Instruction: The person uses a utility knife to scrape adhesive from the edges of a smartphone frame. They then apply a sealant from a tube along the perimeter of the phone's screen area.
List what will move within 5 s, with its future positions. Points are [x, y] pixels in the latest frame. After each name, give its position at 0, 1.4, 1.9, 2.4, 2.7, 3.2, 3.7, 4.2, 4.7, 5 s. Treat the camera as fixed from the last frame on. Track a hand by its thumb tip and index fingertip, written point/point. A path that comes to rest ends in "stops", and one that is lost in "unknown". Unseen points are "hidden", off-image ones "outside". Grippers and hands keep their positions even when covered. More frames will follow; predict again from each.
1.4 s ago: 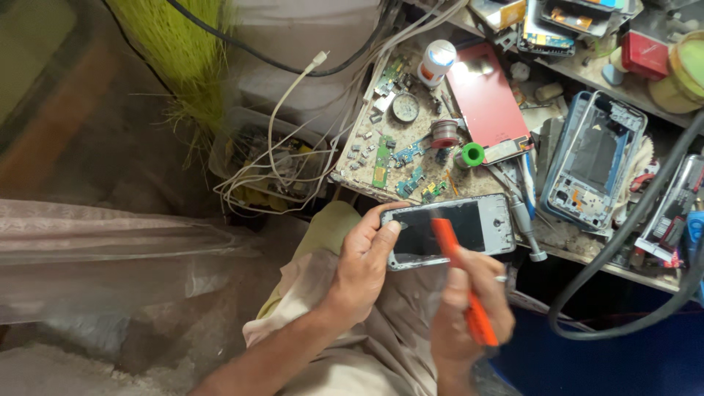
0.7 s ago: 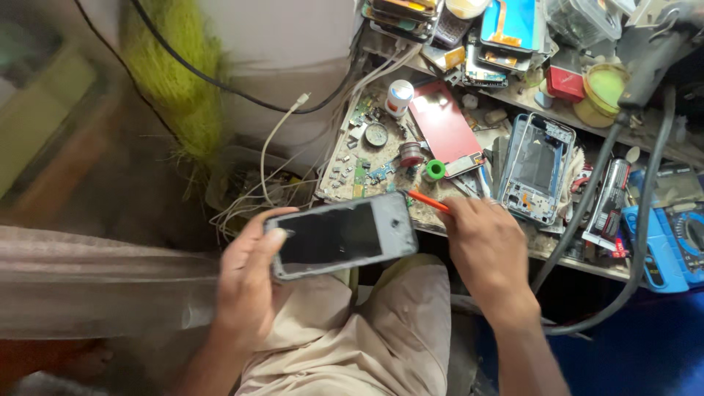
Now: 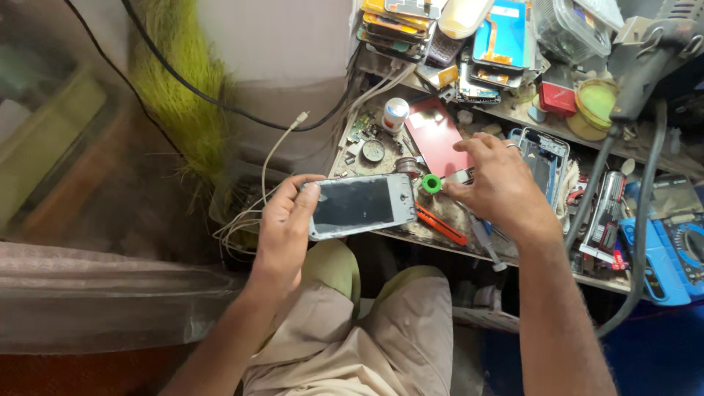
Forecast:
silver smartphone frame with black center: [359, 206] [352, 206] [357, 197] [363, 198] [361, 199] [371, 190] [436, 220] [429, 232] [429, 245] [428, 245]
phone display panel with red backing: [439, 140] [422, 137] [200, 175] [177, 195] [170, 205] hidden hidden hidden hidden hidden
left hand: [312, 187]/[325, 182] [313, 187]/[324, 179] [318, 177]/[328, 167] [324, 177]/[336, 170] [323, 179]/[334, 170] [329, 172]/[341, 162] [385, 196]/[397, 192] [423, 196]/[418, 163] [450, 161]/[433, 164] [471, 194]/[465, 180]
right hand: [444, 187]/[457, 147] [519, 186]/[461, 172] [463, 187]/[392, 176] [466, 203]/[418, 189] [468, 214]/[439, 200] [464, 228]/[462, 217] [495, 218]/[488, 196] [491, 217]/[483, 194] [484, 221]/[477, 199] [473, 225]/[465, 203]

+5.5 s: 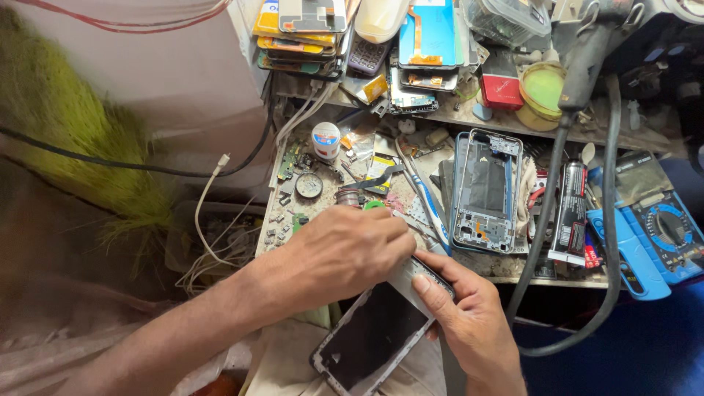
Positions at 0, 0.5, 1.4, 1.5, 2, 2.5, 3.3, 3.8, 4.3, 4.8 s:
silver smartphone frame with black center: [382, 327] [387, 337] [366, 307] [347, 290] [334, 247] [357, 230] [325, 283] [323, 248] [312, 251] [312, 251]
black and red glue tube: [571, 211] [571, 211] [571, 211] [571, 211] [601, 208] [511, 283] [471, 187] [440, 244] [399, 344] [445, 325]
black glue tube cap: hidden hidden hidden hidden hidden [554, 227] [475, 117] [428, 176] [328, 319] hidden
left hand: [396, 258]/[390, 249] [382, 271]/[388, 255] [361, 278]/[369, 261] [328, 268]/[339, 244] [316, 237]/[325, 215] [341, 244]/[337, 220] [329, 336]/[319, 310] [346, 301]/[345, 284] [323, 335]/[325, 304] [380, 339]/[382, 316]
right hand: [420, 282]/[410, 259] [420, 287]/[407, 261] [461, 260]/[457, 218] [550, 239]/[572, 211] [593, 234]/[603, 216] [461, 321]/[461, 287] [434, 224]/[427, 223] [435, 284]/[432, 263] [425, 374]/[407, 338] [503, 331]/[468, 299]

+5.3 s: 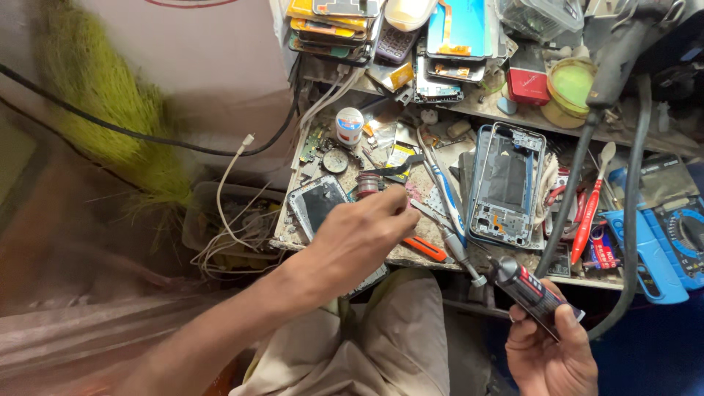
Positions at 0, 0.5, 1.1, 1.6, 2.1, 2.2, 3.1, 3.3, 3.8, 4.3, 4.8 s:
silver smartphone frame with black center: [328, 220] [328, 220] [369, 299] [366, 340] [360, 309] [359, 306] [353, 299] stops
black and red glue tube: [536, 298] [514, 291] [427, 324] [407, 324] [422, 295] [416, 292] [408, 289] stops
left hand: [396, 226]/[406, 217] [317, 265]/[304, 276] [358, 342]/[366, 333] [346, 277]/[378, 247] [343, 260]/[367, 240] [341, 259]/[364, 238] [323, 254]/[360, 235] stops
right hand: [569, 310]/[544, 286] [538, 313]/[519, 286] [450, 338]/[435, 300] [434, 333]/[420, 303] [432, 304]/[447, 280] [425, 300]/[442, 278] [420, 299]/[436, 283] stops

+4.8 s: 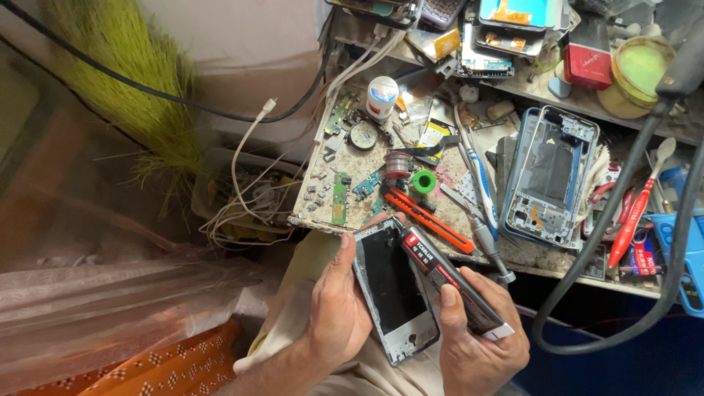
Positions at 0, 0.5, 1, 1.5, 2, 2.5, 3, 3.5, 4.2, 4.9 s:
silver smartphone frame with black center: [395, 291] [395, 291] [383, 282] [381, 288] [383, 288] [382, 287] [382, 289] [381, 288] [384, 283] [389, 277]
black and red glue tube: [452, 280] [457, 284] [472, 301] [459, 293] [456, 293] [459, 296] [456, 295] [457, 299] [462, 303] [464, 308]
left hand: [343, 235]/[386, 216] [343, 237]/[384, 217] [329, 232]/[372, 210] [324, 234]/[369, 210] [326, 236]/[366, 211] [324, 236]/[368, 211] [324, 238]/[367, 211] [323, 236]/[370, 210] [325, 232]/[372, 206] [331, 226]/[376, 201]
right hand: [447, 285]/[468, 272] [449, 289]/[471, 276] [468, 305]/[487, 293] [454, 301]/[474, 286] [447, 299]/[469, 284] [452, 304]/[473, 286] [449, 303]/[470, 286] [450, 307]/[472, 290] [455, 313]/[475, 296] [458, 318]/[477, 302]

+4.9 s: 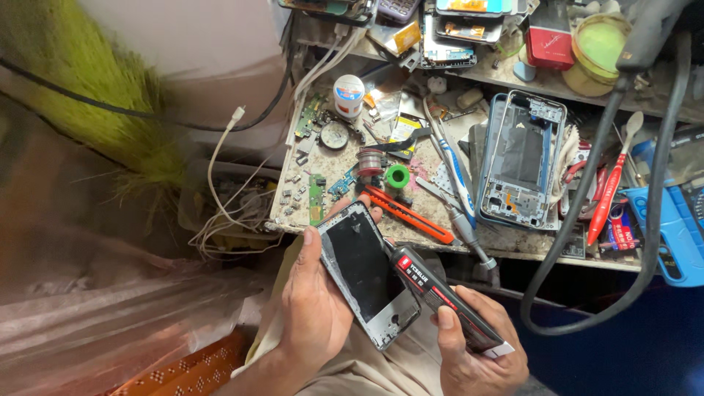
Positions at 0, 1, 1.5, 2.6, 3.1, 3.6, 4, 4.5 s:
silver smartphone frame with black center: [367, 275] [368, 274] [367, 274] [366, 275] [368, 270] [407, 277] [383, 263] [389, 264]
black and red glue tube: [448, 299] [450, 299] [452, 302] [452, 307] [467, 293] [480, 231] [467, 293] [439, 296]
left hand: [304, 228]/[351, 199] [306, 228]/[352, 200] [302, 229]/[348, 197] [300, 230]/[344, 197] [298, 233]/[339, 196] [358, 272]/[369, 248] [349, 271]/[360, 253] [352, 273]/[358, 246]
right hand: [443, 309]/[461, 292] [443, 310]/[462, 291] [446, 314]/[466, 295] [446, 319]/[465, 300] [491, 316]/[479, 288] [505, 253]/[487, 229] [465, 303]/[478, 285] [432, 304]/[456, 286]

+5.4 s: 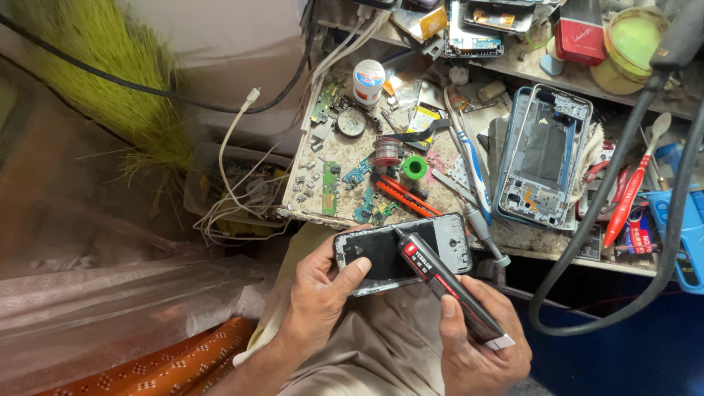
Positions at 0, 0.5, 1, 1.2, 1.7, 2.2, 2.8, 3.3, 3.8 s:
black and red glue tube: [453, 288] [459, 288] [463, 288] [469, 288] [480, 287] [484, 288] [486, 286] [493, 285] [499, 283]
right hand: [447, 296]/[471, 281] [452, 295]/[476, 281] [457, 295]/[480, 281] [463, 293]/[486, 280] [474, 289]/[499, 280] [477, 287]/[502, 278] [479, 289]/[502, 280] [487, 285]/[511, 278] [494, 282]/[514, 278]

